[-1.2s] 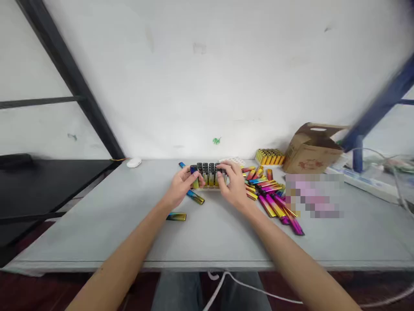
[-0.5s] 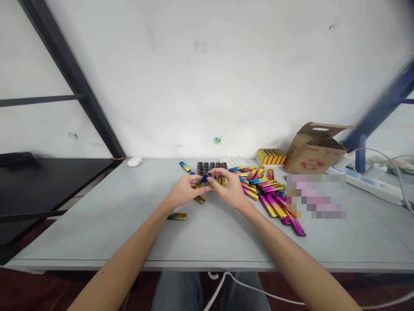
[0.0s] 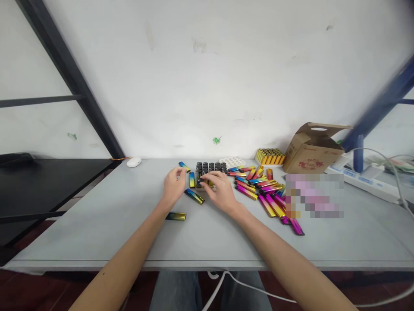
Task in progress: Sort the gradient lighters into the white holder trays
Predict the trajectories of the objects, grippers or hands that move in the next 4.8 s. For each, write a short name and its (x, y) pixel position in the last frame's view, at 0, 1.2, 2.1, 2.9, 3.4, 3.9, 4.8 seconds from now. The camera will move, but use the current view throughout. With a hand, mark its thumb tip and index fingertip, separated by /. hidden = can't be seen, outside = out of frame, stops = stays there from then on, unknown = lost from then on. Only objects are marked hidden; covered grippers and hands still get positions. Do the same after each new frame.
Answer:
blue-yellow gradient lighter: (184, 167) (182, 167) (183, 171) (176, 161) (181, 163) (184, 167) (187, 169)
left hand: (184, 171)/(187, 172) (184, 172)/(188, 169) (178, 176)/(182, 173) (184, 165)/(180, 162) (181, 159)/(184, 166) (182, 158)/(182, 170) (187, 163)/(185, 172)
right hand: (203, 182)/(200, 179) (207, 181)/(204, 171) (217, 174)/(213, 169) (216, 174)/(214, 169) (220, 172)/(217, 167) (216, 176)/(214, 167) (214, 178)/(213, 168)

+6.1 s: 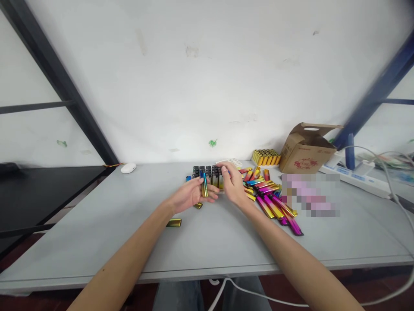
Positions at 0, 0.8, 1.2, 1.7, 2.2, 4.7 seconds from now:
blue-yellow gradient lighter: (204, 183) (207, 183) (208, 185) (213, 177) (202, 184) hidden
blue-yellow gradient lighter: (188, 181) (188, 181) (188, 181) (188, 181) (188, 181) (206, 182)
left hand: (207, 179)/(212, 184) (213, 183)/(217, 186) (213, 185)/(217, 191) (208, 184)/(208, 191) (181, 166)/(183, 171) (207, 176)/(212, 190)
right hand: (223, 167)/(216, 167) (212, 177)/(208, 171) (210, 178)/(207, 173) (217, 170)/(216, 167) (203, 181)/(202, 178) (215, 172)/(203, 172)

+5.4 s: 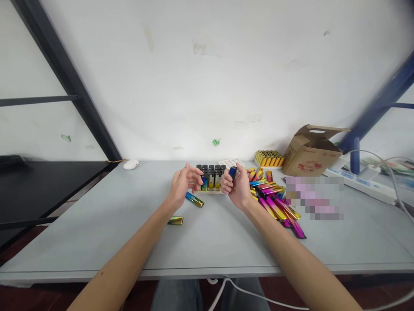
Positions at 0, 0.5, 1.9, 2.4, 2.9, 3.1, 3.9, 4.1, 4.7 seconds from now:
blue-yellow gradient lighter: (232, 176) (238, 173) (222, 182) (217, 181) (214, 179) (210, 183) stops
left hand: (193, 161)/(201, 175) (192, 162)/(201, 175) (170, 161)/(177, 176) (183, 167)/(186, 180) (192, 170)/(195, 169) (203, 183)/(201, 167) (201, 194)/(193, 164) (195, 208)/(192, 176) (188, 190)/(191, 179)
right hand: (234, 162)/(233, 179) (235, 164)/(238, 176) (225, 170)/(216, 177) (216, 176)/(211, 176) (213, 177)/(212, 168) (209, 186)/(207, 181) (209, 184)/(207, 171) (213, 181)/(211, 169) (197, 205)/(195, 198)

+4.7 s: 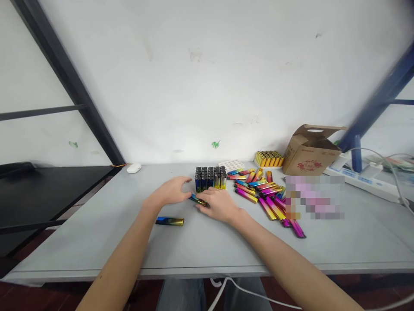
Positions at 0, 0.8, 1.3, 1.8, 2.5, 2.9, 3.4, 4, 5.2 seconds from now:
blue-yellow gradient lighter: (199, 200) (213, 183) (205, 182) (196, 176) (197, 182) (197, 185) (197, 184) (197, 185) (203, 190)
left hand: (189, 192)/(192, 181) (183, 171)/(185, 167) (209, 189)/(208, 187) (201, 176)/(201, 177) (195, 168)/(201, 183) (197, 175)/(198, 186) (198, 178)/(199, 187) (197, 176)/(198, 187) (217, 195)/(211, 197)
right hand: (197, 207)/(196, 200) (205, 184)/(212, 182) (206, 184)/(208, 179) (236, 166)/(227, 167) (224, 172)/(226, 163) (223, 173)/(224, 163) (222, 174)/(222, 164) (220, 175)/(219, 166) (209, 182)/(208, 184)

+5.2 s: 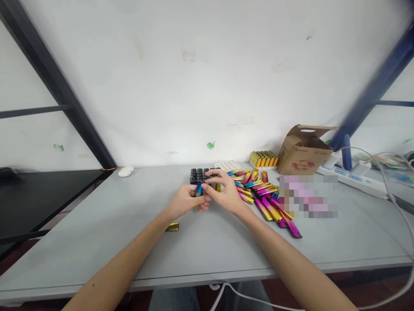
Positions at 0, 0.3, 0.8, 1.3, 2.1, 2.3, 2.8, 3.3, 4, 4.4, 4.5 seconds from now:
blue-yellow gradient lighter: (199, 194) (201, 193) (211, 182) (212, 187) stops
blue-yellow gradient lighter: (171, 227) (171, 227) (171, 227) (171, 227) (171, 227) (171, 227) (179, 209) (203, 168) (206, 178) (223, 177) (224, 177)
left hand: (213, 198)/(206, 199) (212, 198)/(209, 200) (206, 188)/(206, 195) (182, 179)/(184, 188) (176, 165)/(179, 165) (178, 164)/(180, 165) (179, 212)/(179, 209) (203, 173)/(199, 168) (206, 181)/(199, 165) (208, 192)/(208, 174) (209, 193)/(211, 175)
right hand: (204, 185)/(203, 186) (206, 184)/(206, 186) (214, 174)/(213, 174) (213, 183)/(213, 180) (214, 183)/(214, 180) (213, 183)/(214, 182) (215, 181)/(214, 177) (213, 180)/(215, 163) (215, 180)/(211, 174) (222, 181)/(223, 177) (223, 182)/(224, 178)

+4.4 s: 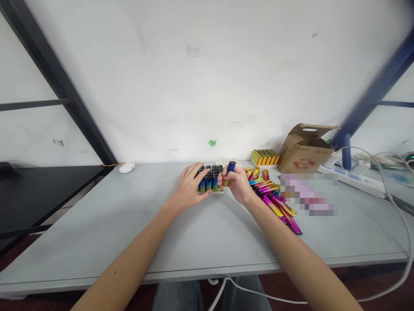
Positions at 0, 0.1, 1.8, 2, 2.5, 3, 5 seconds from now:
blue-yellow gradient lighter: (202, 185) (202, 185) (193, 181) (193, 180) (193, 181) (192, 181) (194, 184)
blue-yellow gradient lighter: (209, 183) (209, 183) (200, 181) stops
blue-yellow gradient lighter: (215, 183) (215, 183) (206, 180) stops
blue-yellow gradient lighter: (229, 173) (230, 173) (227, 170) (225, 170) (222, 174) (227, 167) (214, 181)
white holder tray of lighters: (209, 180) (209, 180) (199, 177) (199, 176) (198, 176) (198, 176) (200, 179)
left hand: (210, 189)/(211, 171) (211, 190)/(213, 172) (198, 188)/(191, 165) (198, 188)/(192, 166) (198, 189)/(193, 169) (198, 190)/(193, 171) (197, 193)/(193, 173)
right hand: (225, 178)/(226, 174) (226, 179)/(227, 175) (226, 163)/(225, 169) (224, 164)/(223, 170) (219, 168)/(218, 175) (222, 161)/(222, 162) (214, 180)/(212, 173)

